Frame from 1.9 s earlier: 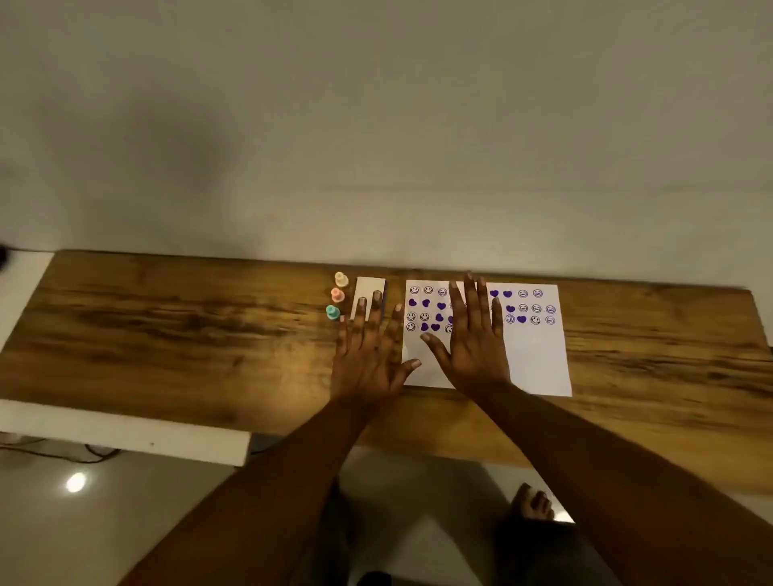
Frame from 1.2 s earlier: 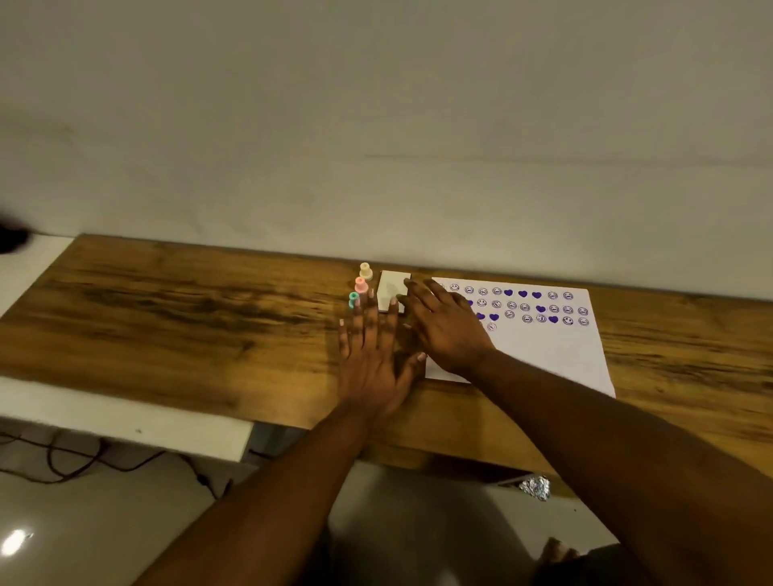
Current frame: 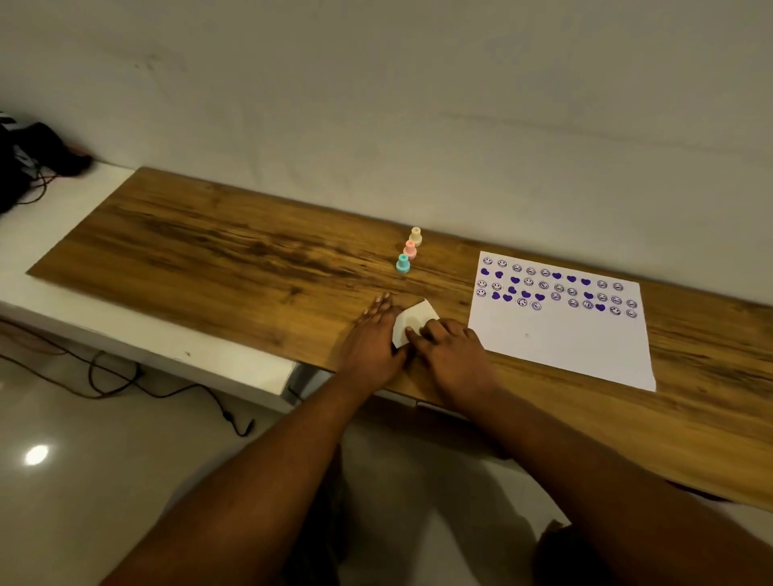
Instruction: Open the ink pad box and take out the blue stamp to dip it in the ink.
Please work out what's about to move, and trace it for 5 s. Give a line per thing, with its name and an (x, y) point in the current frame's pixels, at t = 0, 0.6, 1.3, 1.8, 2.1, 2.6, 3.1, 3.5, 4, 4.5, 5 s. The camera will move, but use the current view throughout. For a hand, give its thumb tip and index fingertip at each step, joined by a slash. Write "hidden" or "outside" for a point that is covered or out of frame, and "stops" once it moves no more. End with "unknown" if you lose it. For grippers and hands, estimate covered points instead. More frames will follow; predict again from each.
blue stamp: (403, 262) (403, 262) (403, 262) (403, 262) (403, 262) (403, 262) (403, 262) (403, 262) (402, 263) (369, 288) (376, 293)
left hand: (411, 342)/(398, 300) (415, 351)/(405, 304) (406, 353)/(406, 309) (408, 352)/(399, 292) (408, 352)/(398, 286) (408, 355)/(413, 311) (396, 355)/(405, 310) (396, 357)/(404, 303) (363, 298)/(363, 277) (361, 308)/(353, 278) (377, 309)/(368, 288)
right hand: (420, 362)/(407, 323) (430, 346)/(422, 324) (431, 346)/(426, 325) (440, 299)/(435, 305) (441, 294)/(436, 296) (445, 299)/(437, 289) (445, 298)/(432, 287) (438, 284)/(433, 273) (403, 265)/(394, 247) (371, 284)/(360, 269) (375, 293)/(373, 276)

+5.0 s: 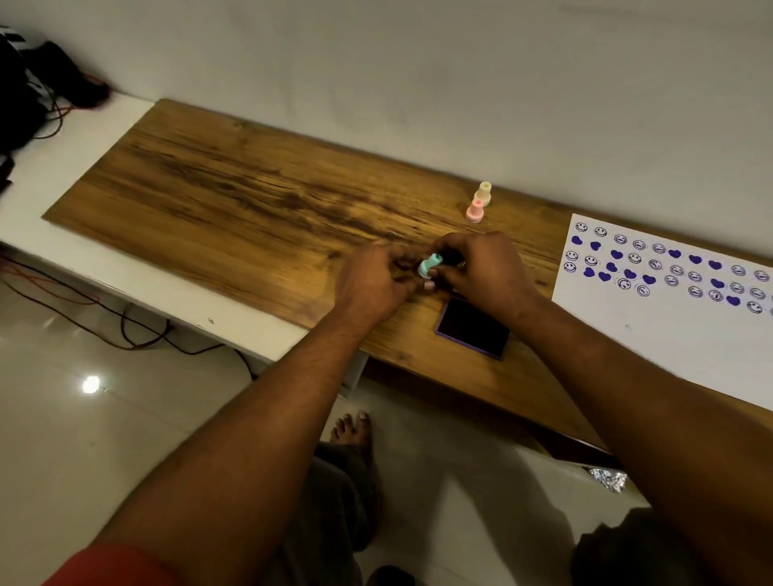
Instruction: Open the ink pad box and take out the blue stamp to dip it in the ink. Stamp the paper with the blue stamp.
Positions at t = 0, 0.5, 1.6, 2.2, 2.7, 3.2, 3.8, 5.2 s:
blue stamp: (430, 263) (434, 264) (464, 311) (463, 312) (513, 275) (691, 282) (673, 288) (704, 267)
left hand: (432, 284)/(423, 257) (434, 283)/(424, 268) (431, 285)/(426, 253) (442, 280)/(440, 251) (458, 262)/(461, 238) (605, 327)/(622, 295) (628, 359)/(644, 336) (625, 360)/(641, 336)
right hand: (432, 264)/(431, 242) (439, 262)/(434, 243) (469, 313)/(463, 290) (464, 314)/(463, 300) (513, 281)/(518, 260) (689, 287)/(702, 266) (676, 293)/(684, 271) (708, 272)/(719, 256)

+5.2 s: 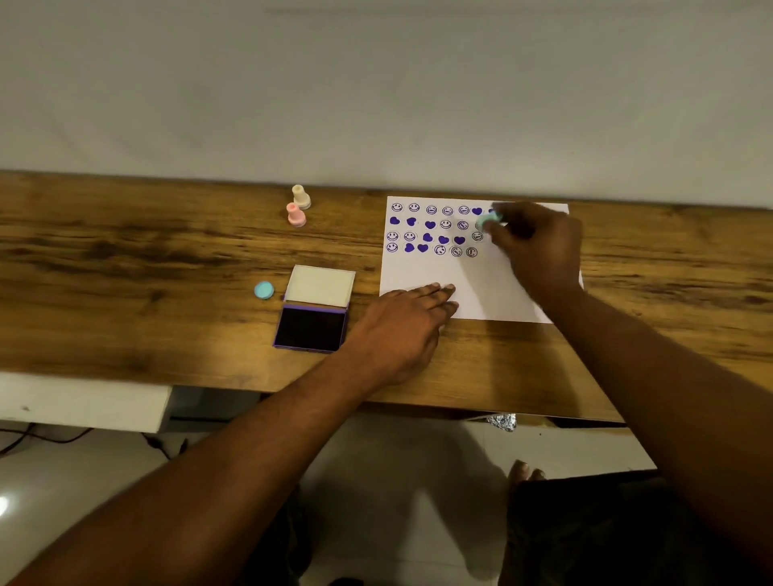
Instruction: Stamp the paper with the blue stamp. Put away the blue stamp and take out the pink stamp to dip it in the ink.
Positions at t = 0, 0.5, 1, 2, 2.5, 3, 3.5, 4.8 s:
blue stamp: (489, 220) (520, 207) (404, 220) (259, 284) (260, 287) (259, 288) (257, 287) (228, 302)
left hand: (443, 321)/(456, 294) (443, 322)/(456, 295) (293, 257)/(300, 243) (261, 304)/(252, 282) (262, 302)/(252, 280) (263, 303)/(252, 280) (261, 306)/(252, 278) (186, 270)/(189, 256)
right hand: (488, 224)/(495, 208) (520, 208)/(525, 205) (405, 219)/(412, 210) (257, 286)/(253, 272) (261, 289)/(256, 276) (261, 294)/(258, 281) (258, 291)/(253, 271) (297, 220)/(291, 210)

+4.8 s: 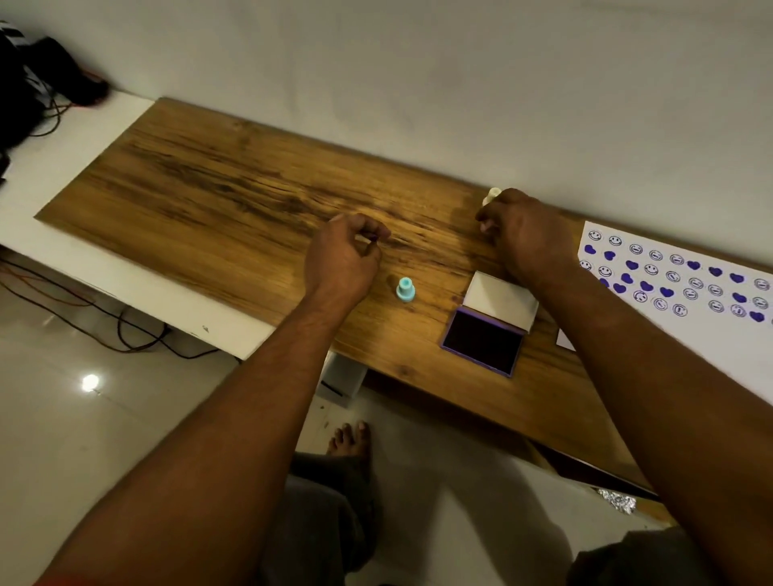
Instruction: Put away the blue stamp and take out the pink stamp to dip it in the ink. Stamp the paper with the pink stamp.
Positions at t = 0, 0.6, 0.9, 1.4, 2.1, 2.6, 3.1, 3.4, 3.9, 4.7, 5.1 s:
pink stamp: (486, 225) (515, 241) (522, 252) (513, 256) (484, 331) (479, 331) (510, 306) (678, 288) (748, 305) (707, 311) (707, 310)
pink stamp cap: hidden hidden hidden (500, 262) (468, 236) (467, 235) (491, 232) (563, 266) (637, 361) stops
left hand: (375, 246)/(387, 234) (514, 269)/(492, 230) (528, 269)/(511, 239) (520, 272)/(503, 249) (487, 235)/(467, 228) (487, 237)/(467, 232) (511, 232)/(490, 227) (587, 275)/(563, 259) (646, 375)/(642, 343) (649, 380)/(639, 347) (644, 379)/(635, 345)
right hand: (493, 224)/(485, 213) (507, 251)/(516, 226) (517, 259)/(524, 237) (510, 259)/(513, 245) (487, 330)/(481, 316) (480, 331)/(479, 315) (509, 306)/(510, 290) (673, 294)/(684, 273) (749, 313)/(759, 290) (714, 316)/(723, 301) (712, 316)/(718, 303)

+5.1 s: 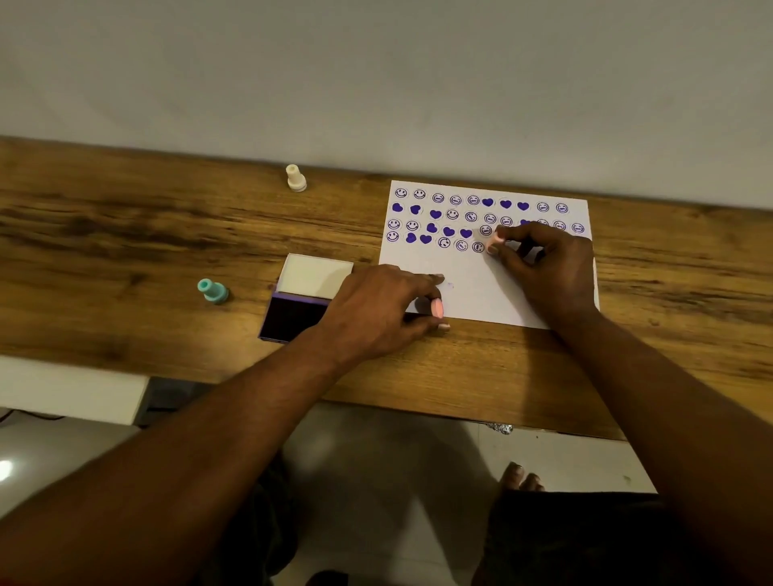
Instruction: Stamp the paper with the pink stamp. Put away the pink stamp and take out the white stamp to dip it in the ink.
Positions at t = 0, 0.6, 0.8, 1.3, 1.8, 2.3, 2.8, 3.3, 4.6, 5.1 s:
pink stamp: (495, 242) (496, 243) (498, 239) (537, 196) (440, 234) (420, 243) (393, 243) (349, 232) (227, 276) (227, 275)
pink stamp cap: (437, 308) (436, 309) (438, 307) (439, 298) (417, 255) (406, 251) (380, 251) (336, 241) hidden hidden
left hand: (445, 320)/(439, 290) (448, 319)/(442, 282) (447, 317)/(442, 277) (450, 309)/(440, 269) (434, 264)/(413, 244) (423, 263)/(404, 238) (398, 258)/(381, 237) (344, 240)/(325, 218) (145, 231)/(129, 209) (169, 223)/(156, 198)
right hand: (495, 246)/(501, 233) (495, 242)/(503, 237) (498, 237)/(506, 229) (533, 200)/(547, 190) (442, 237)/(446, 219) (418, 246)/(420, 230) (389, 247)/(394, 231) (340, 234)/(353, 221) (226, 282)/(225, 248) (282, 188)/(277, 166)

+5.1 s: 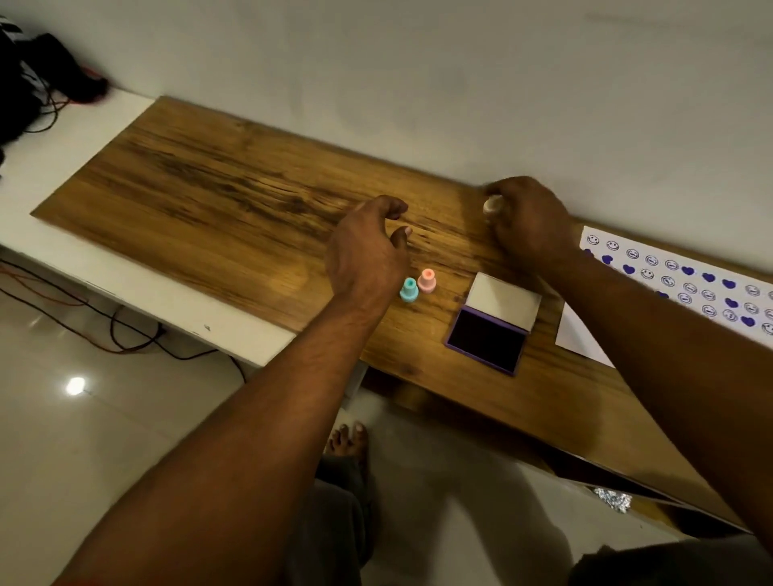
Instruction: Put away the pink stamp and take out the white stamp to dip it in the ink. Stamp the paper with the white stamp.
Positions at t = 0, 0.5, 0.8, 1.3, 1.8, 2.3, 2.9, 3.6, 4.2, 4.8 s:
white stamp: (493, 204) (532, 229) (613, 282) (608, 273) (587, 265) (583, 261) (498, 333) (493, 336) (713, 293) (726, 321)
white stamp cap: hidden (519, 233) (602, 286) (598, 274) (577, 267) (553, 247) (496, 207) (496, 227) (565, 240) (661, 287)
left hand: (402, 222)/(399, 199) (500, 246)/(484, 205) (612, 307)/(596, 265) (607, 285)/(598, 262) (585, 277)/(571, 251) (555, 254)/(548, 240) (506, 210)/(492, 205) (507, 228)/(486, 217) (580, 247)/(557, 229) (675, 298)/(656, 275)
right hand: (490, 211)/(486, 190) (522, 236)/(532, 214) (617, 285)/(622, 276) (619, 277)/(619, 259) (595, 275)/(597, 254) (590, 270)/(593, 243) (503, 334)/(500, 314) (499, 336)/(498, 319) (719, 303)/(732, 288) (736, 327)/(748, 314)

